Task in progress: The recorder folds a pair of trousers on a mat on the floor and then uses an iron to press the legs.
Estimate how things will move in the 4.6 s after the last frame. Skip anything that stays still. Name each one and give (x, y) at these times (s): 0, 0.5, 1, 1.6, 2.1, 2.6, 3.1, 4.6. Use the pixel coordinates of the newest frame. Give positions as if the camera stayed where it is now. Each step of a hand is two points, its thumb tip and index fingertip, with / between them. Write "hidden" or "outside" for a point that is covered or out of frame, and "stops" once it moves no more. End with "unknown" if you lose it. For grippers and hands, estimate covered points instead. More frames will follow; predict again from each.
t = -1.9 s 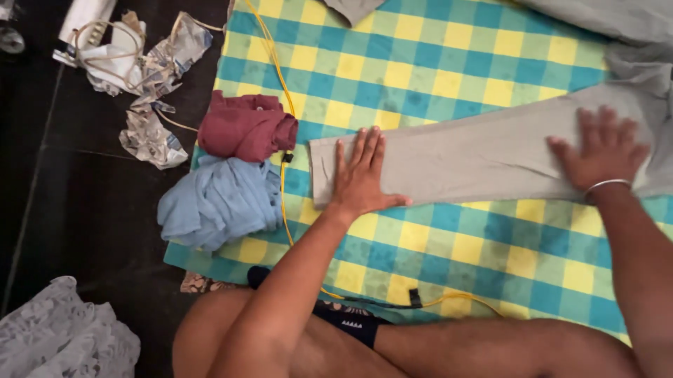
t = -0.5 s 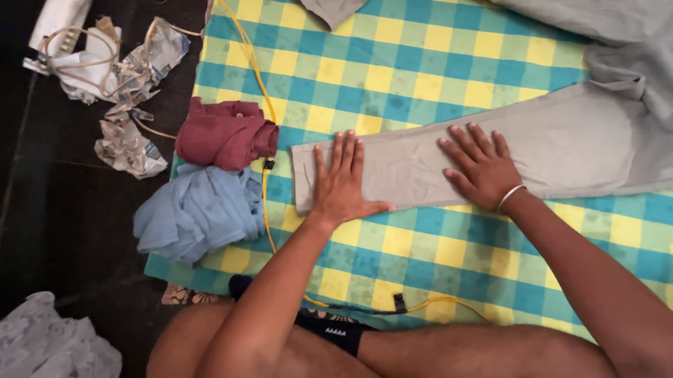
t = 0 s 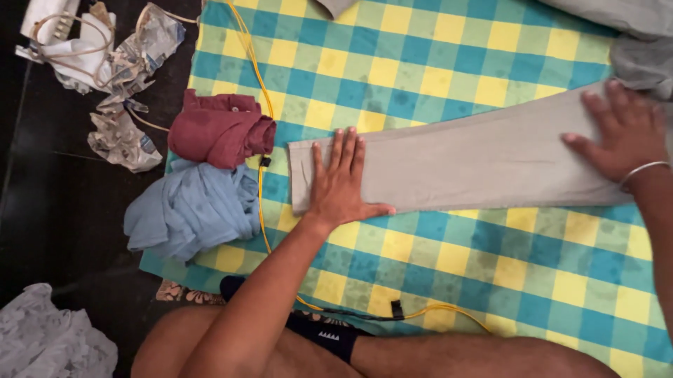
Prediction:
left hand: (394, 212)/(357, 137) (395, 212)/(358, 137) (391, 210)/(356, 136) (389, 204)/(360, 135) (343, 198)/(320, 139) (430, 184)/(416, 137) (355, 182)/(328, 138) (398, 218)/(409, 208)
right hand: (567, 138)/(589, 93) (448, 162)/(447, 127) (534, 127)/(551, 85) (379, 189)/(375, 148) (604, 144)/(654, 109) (414, 178)/(419, 132) (592, 142)/(643, 113) (548, 209)/(541, 202)

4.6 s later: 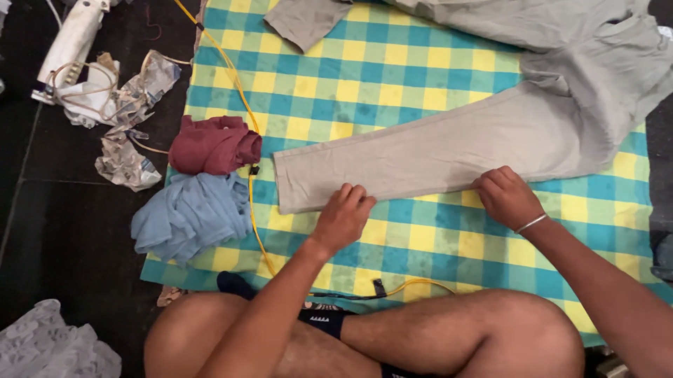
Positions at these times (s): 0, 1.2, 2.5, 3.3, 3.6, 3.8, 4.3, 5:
left hand: (363, 210)/(371, 200) (375, 203)/(359, 201) (359, 210)/(308, 161) (350, 201)/(304, 161) (354, 207)/(304, 161) (353, 207)/(304, 161) (391, 184)/(368, 144) (329, 189)/(305, 155)
right hand: (483, 193)/(476, 187) (411, 201)/(417, 195) (360, 210)/(337, 175) (413, 195)/(416, 144) (446, 184)/(456, 136) (499, 169)/(520, 133) (392, 167)/(391, 133) outside

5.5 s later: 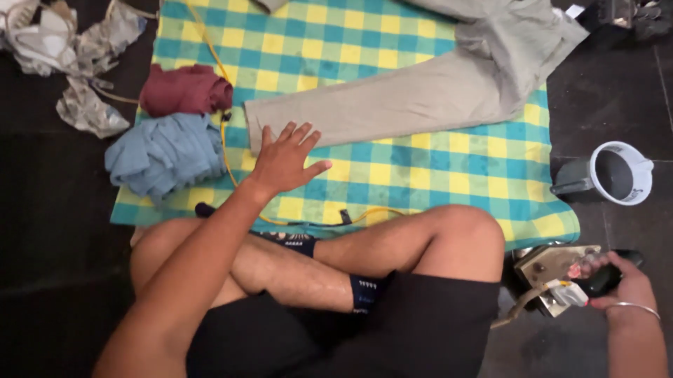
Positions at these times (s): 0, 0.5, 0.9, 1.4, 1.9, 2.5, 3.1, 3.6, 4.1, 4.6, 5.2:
metal clothes iron with black handle: (568, 276) (578, 251) (471, 187) (435, 165) (394, 153) (446, 163) (446, 163) (414, 158) (414, 158) (417, 159) (522, 175)
left hand: (326, 169)/(315, 135) (333, 171)/(323, 156) (342, 184)/(339, 172) (344, 189)/(351, 161) (329, 189)/(326, 149) (331, 188)/(331, 143) (330, 189)/(330, 141) (331, 187)/(330, 141) (332, 188)/(332, 140) (332, 187)/(332, 140) (445, 170)/(446, 136)
right hand: (613, 252)/(608, 261) (599, 235)/(601, 244) (466, 180)/(475, 188) (432, 160)/(441, 152) (391, 155)/(396, 145) (451, 173)/(459, 164) (451, 172)/(455, 165) (416, 164)/(423, 158) (416, 165)/(423, 158) (419, 166)/(425, 159) (520, 153)/(530, 170)

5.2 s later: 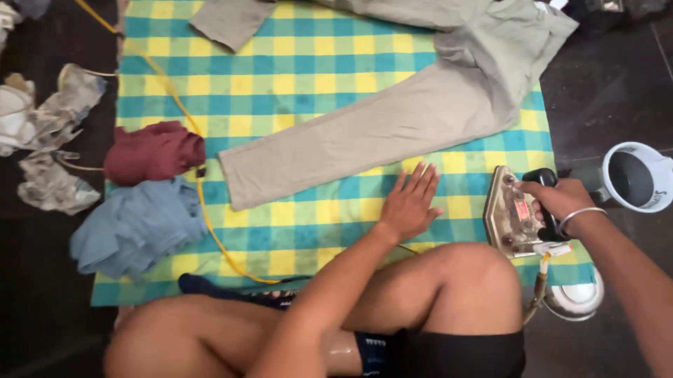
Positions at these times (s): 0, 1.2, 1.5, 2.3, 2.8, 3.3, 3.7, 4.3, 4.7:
metal clothes iron with black handle: (523, 213) (522, 206) (475, 180) (281, 167) (273, 141) (277, 153) (280, 151) (258, 158) (241, 159)
left hand: (439, 213)/(435, 177) (420, 211)/(416, 173) (258, 222)/(244, 207) (241, 205)/(244, 196) (238, 201)/(235, 192) (240, 201)/(228, 186) (245, 200)/(231, 191) (238, 192)/(239, 191) (234, 192)/(237, 191)
right hand: (518, 188)/(531, 205) (515, 188)/(528, 201) (469, 152)/(478, 168) (257, 126)/(272, 143) (244, 99)/(263, 116) (251, 112)/(269, 128) (259, 93)/(273, 113) (239, 98)/(251, 120) (210, 112)/(228, 133)

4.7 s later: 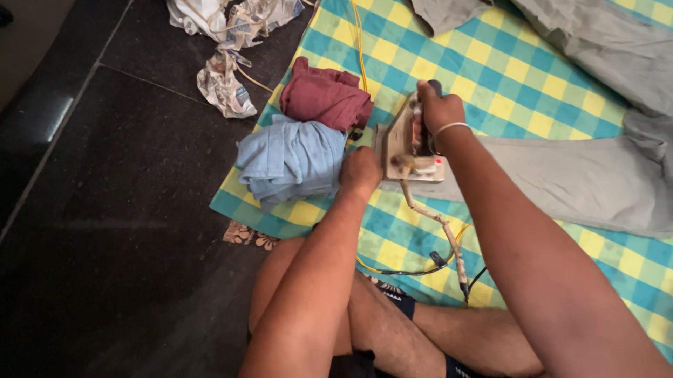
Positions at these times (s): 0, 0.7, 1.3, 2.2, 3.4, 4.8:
metal clothes iron with black handle: (415, 138) (410, 129) (422, 143) (477, 149) (531, 165) (582, 175)
left hand: (373, 161)/(373, 160) (372, 160)/(365, 155) (378, 174)/(375, 132) (376, 174)/(384, 149) (372, 175)/(382, 149) (383, 174)/(387, 141)
right hand: (419, 81)/(419, 108) (414, 74)/(415, 100) (408, 116)/(421, 128) (477, 134)/(480, 130) (539, 154)/(546, 152) (595, 161)/(594, 156)

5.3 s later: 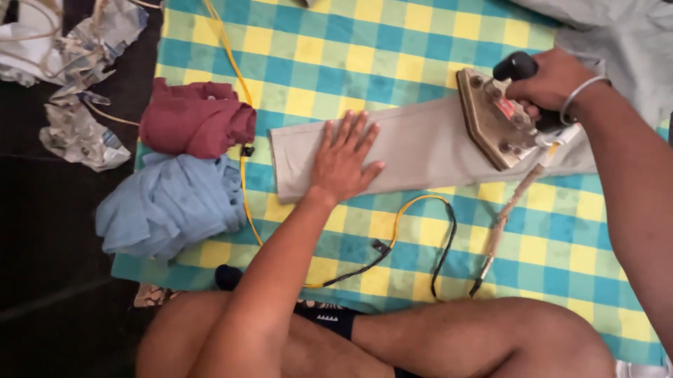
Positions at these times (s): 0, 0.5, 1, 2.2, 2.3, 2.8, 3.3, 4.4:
metal clothes iron with black handle: (507, 113) (501, 110) (473, 110) (389, 146) (390, 138) (376, 152) (399, 159) (437, 143)
left hand: (383, 163)/(377, 123) (386, 164)/(381, 124) (348, 159)/(348, 121) (316, 176)/(323, 134) (318, 175)/(322, 135) (315, 159)/(322, 132) (307, 152)/(305, 132) (357, 203)/(368, 187)
right hand: (509, 98)/(510, 94) (501, 87)/(509, 86) (479, 87)/(490, 97) (382, 102)/(388, 114) (382, 96)/(388, 105) (368, 111)/(377, 127) (398, 128)/(409, 143) (448, 103)/(450, 121)

